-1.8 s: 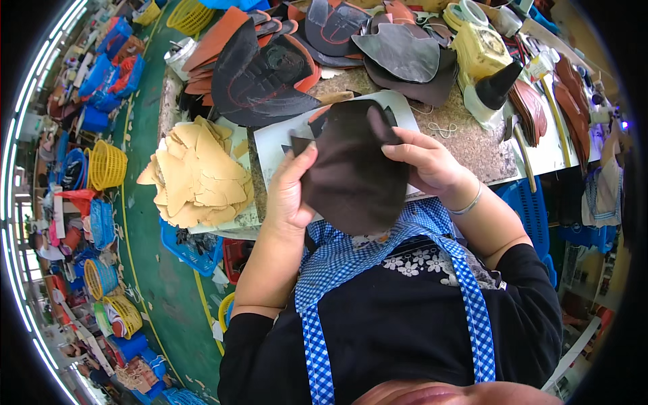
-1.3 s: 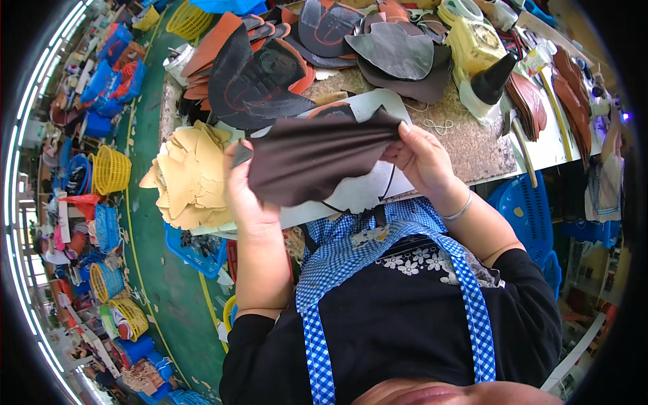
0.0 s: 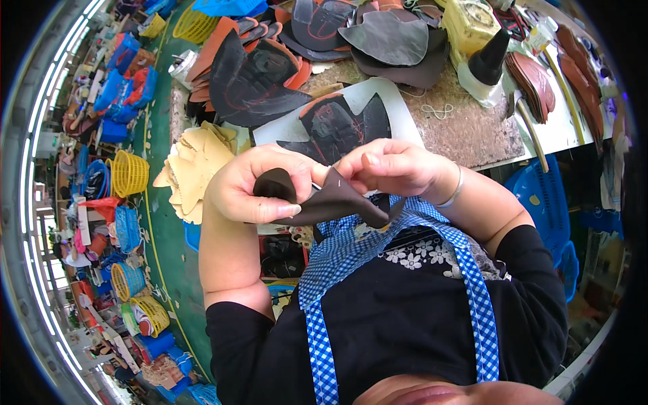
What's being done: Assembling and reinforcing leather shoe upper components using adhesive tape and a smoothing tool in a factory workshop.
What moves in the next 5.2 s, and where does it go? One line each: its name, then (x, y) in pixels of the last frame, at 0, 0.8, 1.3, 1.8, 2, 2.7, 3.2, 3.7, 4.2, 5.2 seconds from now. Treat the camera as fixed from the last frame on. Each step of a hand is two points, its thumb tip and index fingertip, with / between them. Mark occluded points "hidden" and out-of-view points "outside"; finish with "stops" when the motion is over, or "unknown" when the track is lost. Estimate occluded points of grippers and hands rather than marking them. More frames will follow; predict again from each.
dark brown fabric lining: (329, 200) (306, 196) (345, 138) (312, 154) (327, 165) (344, 158) (338, 153) (345, 152) (340, 137) (279, 152)
black and orange leather shoe upper: (253, 81) (253, 81) (253, 81) (253, 81) (253, 81) (253, 81) (253, 81) (253, 81) (253, 81) (332, 147)
left hand: (288, 218)/(297, 204) (268, 183)/(278, 176) (312, 123)/(325, 112) (263, 124)/(273, 112) (282, 149)/(288, 143) (308, 156)/(293, 152) (310, 175)/(291, 164) (313, 157)/(293, 147) (301, 156)/(277, 146) (354, 201)/(352, 180)
right hand: (368, 160)/(337, 186) (354, 172)/(365, 160) (371, 89)/(335, 106) (386, 138)/(365, 112) (380, 158)/(374, 119) (378, 147)/(357, 120) (387, 144)/(361, 114) (375, 136)/(352, 114) (354, 183)/(331, 144) (368, 163)/(356, 148)

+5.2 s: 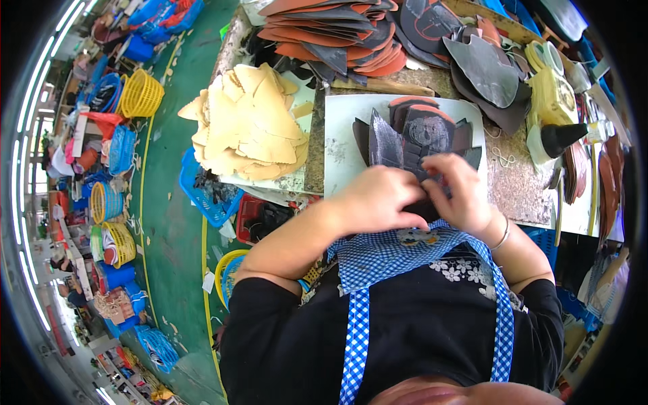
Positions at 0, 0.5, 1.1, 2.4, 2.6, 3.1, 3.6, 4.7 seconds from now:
black and orange leather shoe upper: (415, 152) (410, 163) (448, 159) stops
white serrated toe reinforcement: hidden (250, 91) (431, 96) (444, 132) (448, 116) (380, 179) (441, 181) (409, 186)
tan backing paper: hidden hidden (418, 94) (433, 125) (433, 139) (454, 219) hidden (483, 229)
left hand: (412, 212)/(416, 190) (271, 92)/(264, 93) (421, 144)/(419, 136) (438, 152)/(435, 154) (424, 146)/(427, 157) (323, 129)/(360, 142) (449, 242)/(431, 147) (420, 210)/(442, 186)
right hand: (439, 181)/(438, 163) (432, 186)/(434, 163) (432, 150)/(434, 134) (449, 144)/(445, 138) (454, 142)/(447, 135) (475, 212)/(470, 208) (456, 194)/(461, 181) (483, 87)/(495, 79)

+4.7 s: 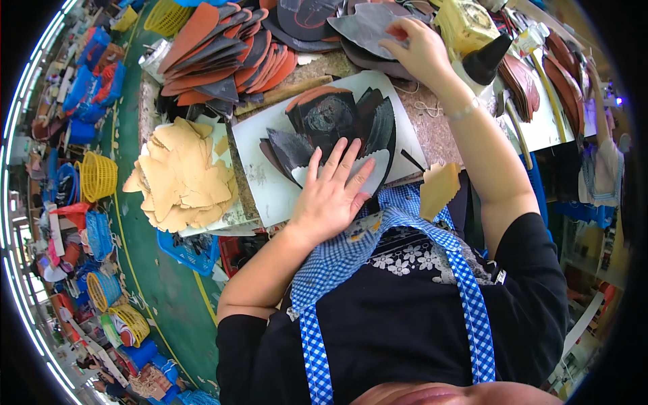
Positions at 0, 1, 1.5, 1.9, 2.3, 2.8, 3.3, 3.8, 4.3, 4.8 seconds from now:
dark brown fabric lining: (373, 30) (394, 2) (376, 155) (251, 128) (243, 136) (268, 138) (278, 119) (345, 125) (329, 96) (315, 103)
left hand: (362, 195)/(373, 163) (368, 60)/(355, 48) (342, 111)/(334, 94) (321, 126)/(326, 111) (319, 139)/(322, 117) (330, 130)/(330, 114) (341, 132)/(327, 132) (351, 116)/(344, 114) (378, 152)/(328, 89) (350, 99)/(333, 120)
right hand: (383, 48)/(392, 34) outside (364, 88)/(356, 64) (334, 106)/(311, 91) (347, 121)/(322, 106) (353, 127)/(334, 105) (357, 113)/(350, 106) (361, 61)/(354, 59) (354, 89)/(357, 84) (357, 78)/(354, 70)

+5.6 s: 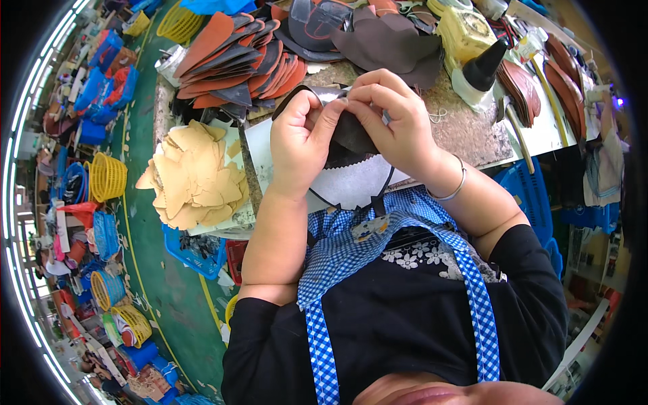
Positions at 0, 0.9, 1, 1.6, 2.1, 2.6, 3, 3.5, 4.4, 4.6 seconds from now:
dark brown fabric lining: (342, 127) (289, 114) (302, 111) (335, 141) (328, 106) (387, 138) (343, 150) (354, 195) (352, 157) (349, 151)
clear plastic backing film: hidden (334, 94) (360, 92) (454, 174) hidden hidden hidden hidden hidden hidden
left hand: (343, 102)/(325, 111) (251, 98)/(252, 109) (255, 96)/(257, 106) (258, 85)/(274, 83) (393, 130)/(387, 120) (287, 146)/(344, 163) (297, 148)/(298, 142) (315, 193)/(312, 185) (343, 181)/(336, 147) (357, 198)/(349, 151)
right hand: (352, 107)/(354, 100) (352, 68)/(350, 69) (394, 68)/(389, 71) (480, 163)/(476, 167) (461, 134)/(427, 143) (453, 89)/(386, 92) (415, 118)/(375, 115) (399, 199)/(381, 158) (372, 156)/(355, 114) (393, 110)/(398, 72)

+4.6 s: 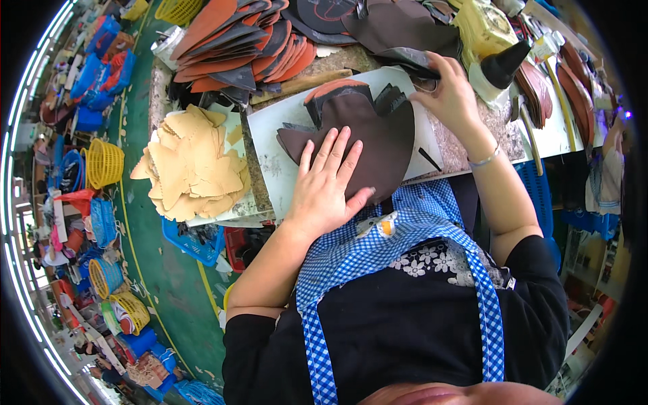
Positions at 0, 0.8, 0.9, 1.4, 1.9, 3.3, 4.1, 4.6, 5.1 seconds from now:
dark brown fabric lining: (359, 142) (350, 151) (350, 151) (350, 151) (350, 151) hidden hidden hidden hidden
black and orange leather shoe upper: hidden (218, 16) (207, 20) (310, 30) (397, 45) (350, 125) stops
black and orange leather shoe upper: hidden hidden hidden (318, 45) (220, 32) (234, 39) stops
white serrated toe reinforcement: hidden hidden hidden hidden hidden (195, 182) (269, 231) (291, 88) (355, 113)
tan backing paper: hidden hidden hidden hidden hidden hidden hidden (296, 85) (351, 113)
left hand: (366, 191)/(359, 142) (224, 32)/(212, 28) (214, 29)/(205, 28) (341, 74)/(318, 61) (181, 51)/(167, 52) (194, 197)/(183, 171) (194, 163)/(178, 153) (317, 126)/(318, 108) (370, 142)/(371, 127)
right hand: (407, 100)/(414, 60) (390, 137)/(391, 97) (382, 125)/(382, 87) (340, 102)/(339, 73) (456, 55)/(447, 50) (207, 144)/(213, 144) (251, 197)/(238, 173) (339, 129)/(314, 111) (385, 135)/(383, 124)

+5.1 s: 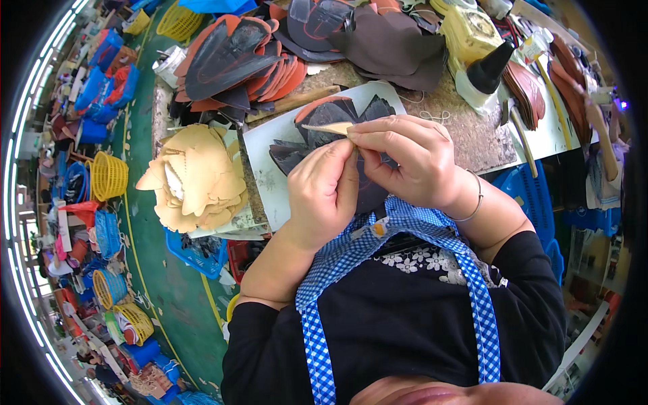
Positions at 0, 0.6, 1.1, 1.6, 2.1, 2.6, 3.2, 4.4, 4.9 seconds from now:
white serrated toe reinforcement: (334, 129) (351, 158) (329, 204) (376, 179) (356, 186) (365, 182) (358, 192) stops
tan backing paper: (334, 129) (372, 135) hidden hidden hidden (455, 192) hidden hidden hidden
dark brown fabric lining: (393, 45) (393, 45) (393, 45) (393, 45) (393, 45) (387, 44) (347, 175) (292, 136) (326, 120)
left hand: (352, 155)/(353, 141) (332, 151)/(352, 147) (324, 211)/(304, 196) (337, 186)/(308, 160) (328, 181)/(296, 164) (353, 181)/(340, 166) (344, 155)/(336, 141) (327, 148)/(324, 145) (348, 129)/(339, 132)
right hand: (365, 148)/(361, 137) (382, 107)/(365, 111) (435, 232)/(417, 201) (382, 166)/(383, 154) (382, 167)/(403, 148) (389, 64)/(395, 60) (374, 160)/(366, 106) (342, 130)/(334, 118) (346, 104)/(346, 96)

